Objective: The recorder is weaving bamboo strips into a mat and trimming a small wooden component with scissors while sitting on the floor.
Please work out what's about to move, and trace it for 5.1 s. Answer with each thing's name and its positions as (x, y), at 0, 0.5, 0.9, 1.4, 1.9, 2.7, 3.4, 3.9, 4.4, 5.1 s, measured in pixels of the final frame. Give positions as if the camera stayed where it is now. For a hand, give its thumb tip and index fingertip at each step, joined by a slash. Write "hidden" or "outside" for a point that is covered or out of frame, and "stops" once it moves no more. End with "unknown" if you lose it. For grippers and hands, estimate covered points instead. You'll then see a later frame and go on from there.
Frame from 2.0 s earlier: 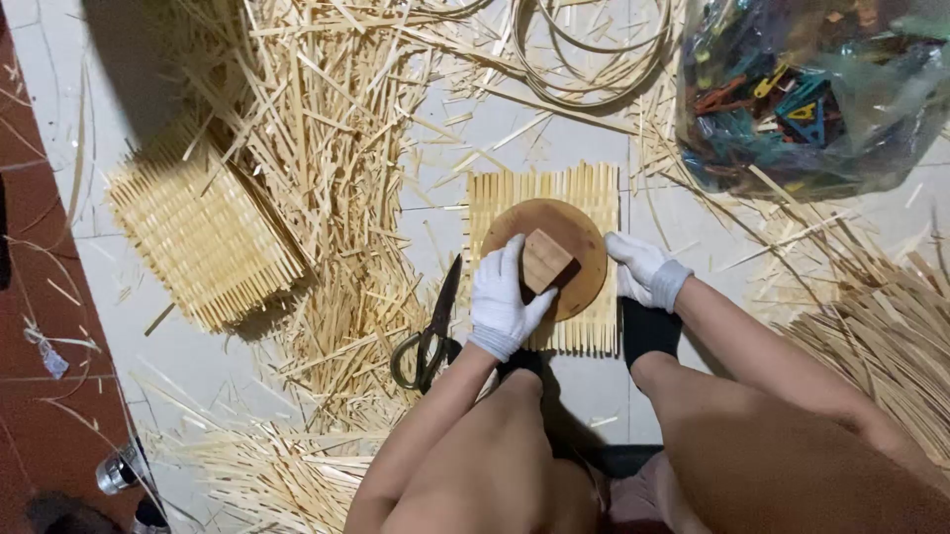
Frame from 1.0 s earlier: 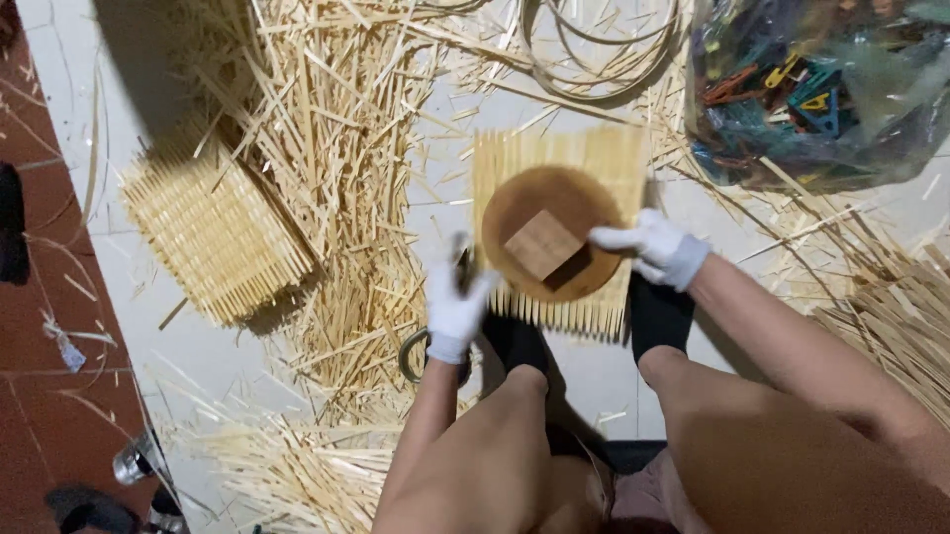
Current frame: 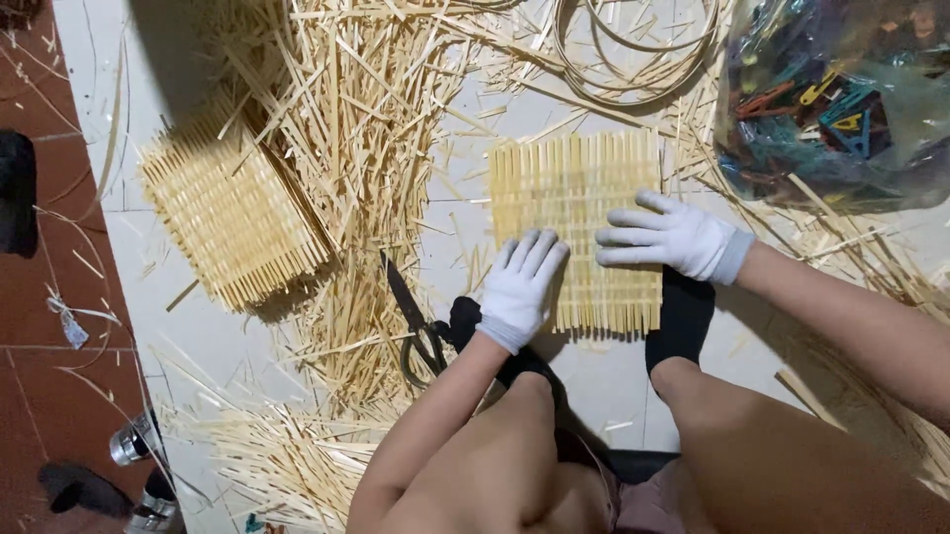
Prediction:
woven bamboo mat: (576, 233) (567, 225) (569, 224) (568, 223) (569, 225) (572, 222) (566, 213) (567, 204) stops
left hand: (545, 285)/(561, 242) (473, 261)/(468, 243) (498, 305)/(497, 313) (500, 315)/(500, 318) (504, 306)/(493, 314) (292, 428)/(294, 433) (544, 252)/(543, 213) (540, 250)/(531, 210) stops
right hand: (643, 256)/(598, 255) (570, 303)/(548, 183) (570, 303)/(547, 184) (569, 302)/(543, 186) (567, 302)/(545, 183) (571, 295)/(545, 179) (579, 285)/(568, 207) (607, 219)/(641, 148) stops

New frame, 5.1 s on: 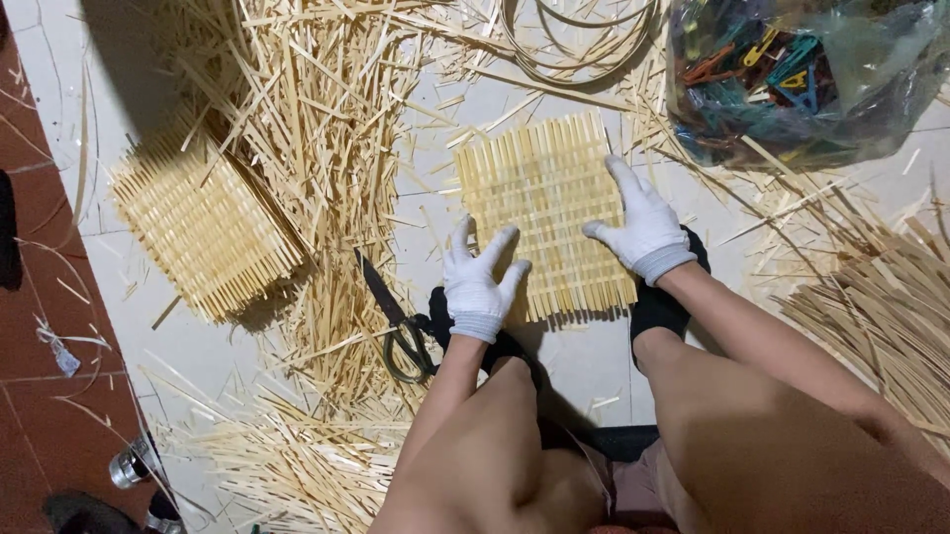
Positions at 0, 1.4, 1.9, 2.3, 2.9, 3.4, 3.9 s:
left hand: (525, 266)/(511, 229) (476, 303)/(467, 315) (521, 350)/(504, 300) (534, 261)/(540, 221) (555, 277)/(547, 229) (561, 287)/(550, 230) (540, 231)/(543, 207)
right hand: (586, 230)/(612, 157) (548, 288)/(516, 209) (543, 290)/(514, 207) (561, 297)/(543, 198) (568, 292)/(547, 207) (498, 197)/(503, 166) (565, 227)/(595, 188)

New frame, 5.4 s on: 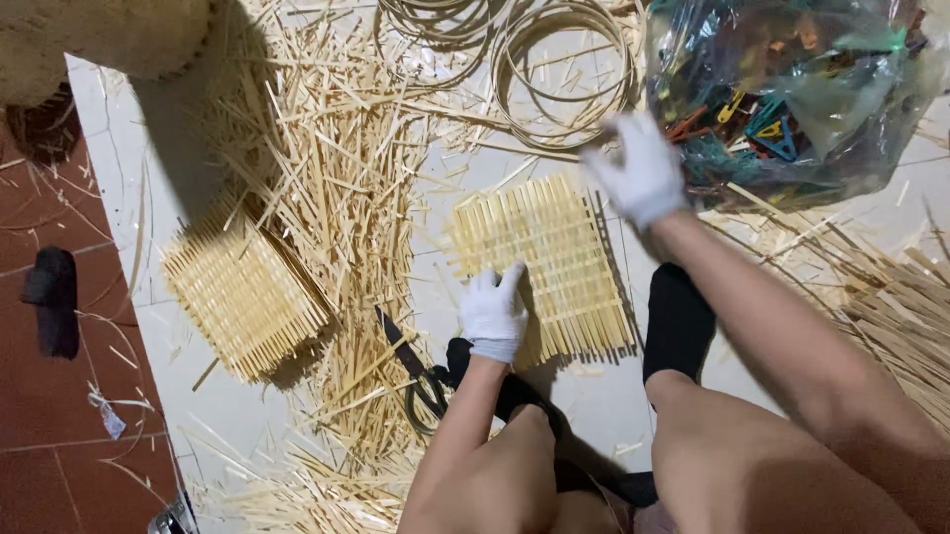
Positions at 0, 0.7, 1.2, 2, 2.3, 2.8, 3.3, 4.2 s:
woven bamboo mat: (540, 270) (543, 260) (543, 260) (543, 260) (543, 260) (543, 260) (555, 287) (556, 302)
thin bamboo ring: (564, 82) (544, 234) (545, 266) (544, 249) (543, 251) (548, 257) (558, 282) (558, 292)
left hand: (511, 290)/(521, 267) (482, 268)/(451, 237) (483, 284)/(466, 259) (487, 264)/(475, 248) (488, 264)/(474, 246) (490, 272)/(481, 249) (503, 297)/(496, 271) (522, 243)/(525, 229)
right hand: (583, 154)/(604, 125) (584, 269)/(568, 257) (596, 232)/(596, 213) (587, 218)/(586, 202) (585, 222)/(583, 201) (591, 229)/(590, 206) (607, 253)/(605, 232) (554, 246)/(549, 234)

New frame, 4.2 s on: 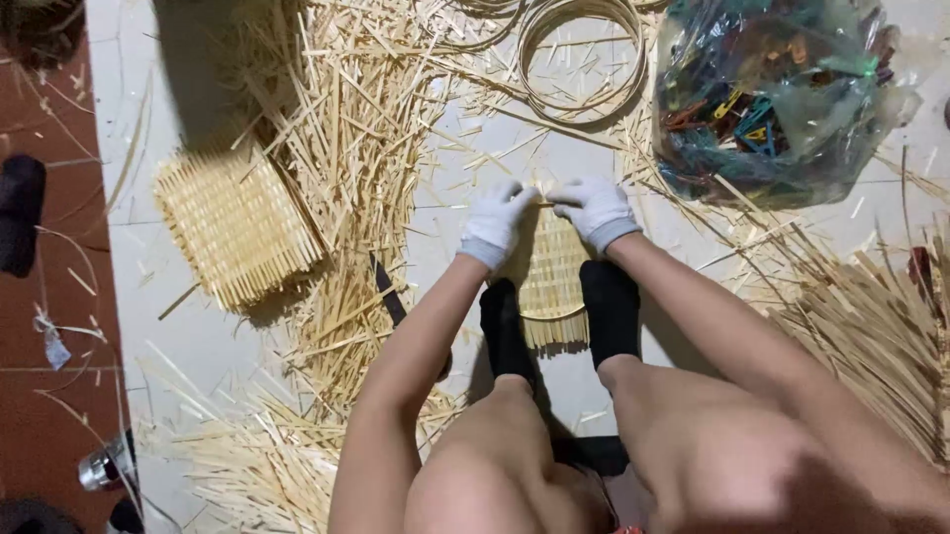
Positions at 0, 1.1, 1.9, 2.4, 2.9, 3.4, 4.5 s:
woven bamboo mat: (552, 260) (547, 262) (550, 271) (553, 272) (556, 263) (560, 275) (568, 279)
thin bamboo ring: (552, 255) (549, 257) (552, 264) (555, 265) (556, 264) (560, 274) (568, 282)
left hand: (523, 205)/(528, 191) (525, 203)/(531, 201) (503, 239)/(505, 225) (497, 236)/(493, 230) (570, 336)/(583, 353) (562, 326)/(561, 329) (536, 239)/(543, 222)
right hand: (553, 211)/(549, 198) (547, 187)/(556, 203) (509, 216)/(521, 219) (509, 217)/(510, 194) (477, 266)/(489, 264) (487, 244)/(505, 250) (567, 231)/(556, 220)

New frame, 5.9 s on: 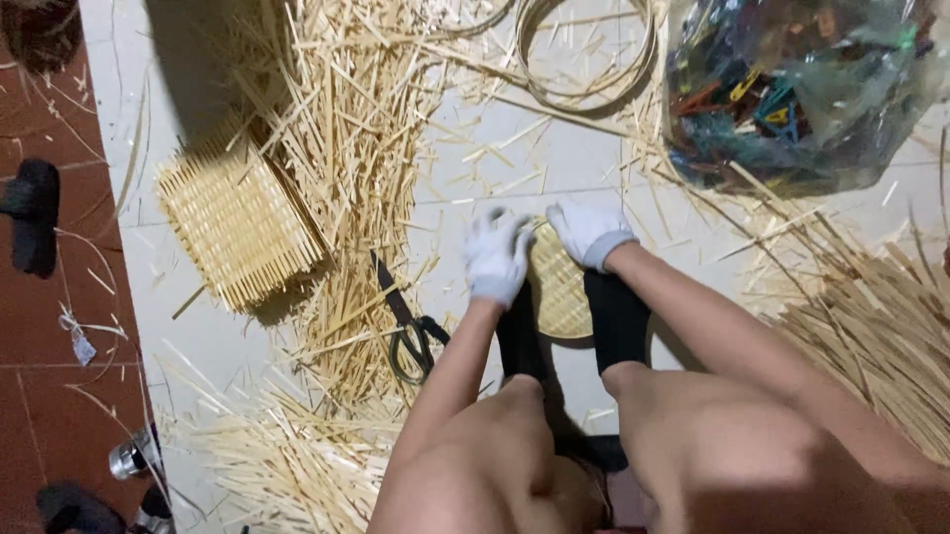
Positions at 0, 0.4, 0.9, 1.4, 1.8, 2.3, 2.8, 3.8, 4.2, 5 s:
woven bamboo mat: (572, 276) (567, 277) (570, 276) (559, 261) (552, 206) (570, 224) (589, 217) (557, 235) (550, 207) (545, 152)
round wooden mold with block handle: hidden hidden hidden hidden hidden (547, 211) (573, 199) (554, 235) (544, 213) (541, 167)
thin bamboo ring: (572, 276) (567, 277) (570, 276) (559, 261) (552, 214) (570, 231) (589, 222) (557, 238) (550, 211) (546, 157)
left hand: (532, 233)/(534, 223) (511, 251)/(512, 239) (513, 256)/(514, 245) (499, 241)/(502, 229) (540, 257)/(563, 223) (529, 252)/(529, 232) (539, 241)/(534, 225) (518, 321)/(516, 304) (500, 320)/(504, 301) (497, 321)/(500, 305)
right hand: (552, 212)/(561, 212) (544, 210)/(559, 222) (617, 242)/(618, 229) (614, 227)/(608, 213) (570, 244)/(549, 181) (588, 221)/(588, 204) (645, 195)/(631, 186) (590, 239)/(610, 201) (526, 248)/(522, 185) (512, 212)/(554, 122)

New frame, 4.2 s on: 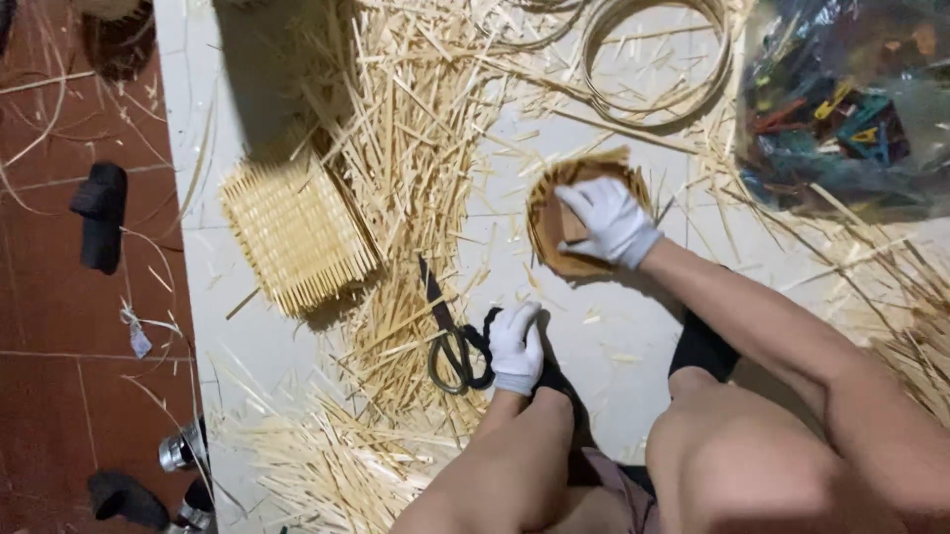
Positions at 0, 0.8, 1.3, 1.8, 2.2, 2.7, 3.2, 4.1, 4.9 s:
woven bamboo mat: (588, 214) (590, 156) (602, 205) (602, 205) (602, 205) (599, 208) (572, 207) (559, 198) (548, 200)
round wooden mold with block handle: (582, 220) (585, 170) (599, 205) (599, 205) (599, 205) (599, 207) (559, 203) (537, 206) (525, 196)
thin bamboo ring: (588, 218) (591, 161) (602, 209) (602, 209) (602, 209) (599, 212) (577, 215) (567, 206) (557, 206)
black scissors: (448, 328) (448, 328) (448, 328) (450, 320) (396, 381) (493, 287) (507, 278) (516, 297) (519, 298)
left hand: (533, 325)/(537, 306) (530, 326)/(534, 310) (486, 324)/(476, 311) (467, 330)/(441, 335) (416, 370)/(378, 386) (520, 302)/(510, 300) (521, 290)/(513, 289) (528, 320)/(519, 320) (531, 318)/(523, 315)
right hand: (563, 254)/(562, 191) (554, 214)/(602, 126) (598, 237)/(606, 177) (816, 324)/(813, 289) (771, 294)/(758, 265) (695, 213)/(657, 203) (620, 221)/(606, 181) (610, 215)/(595, 125) (600, 216)/(582, 152)

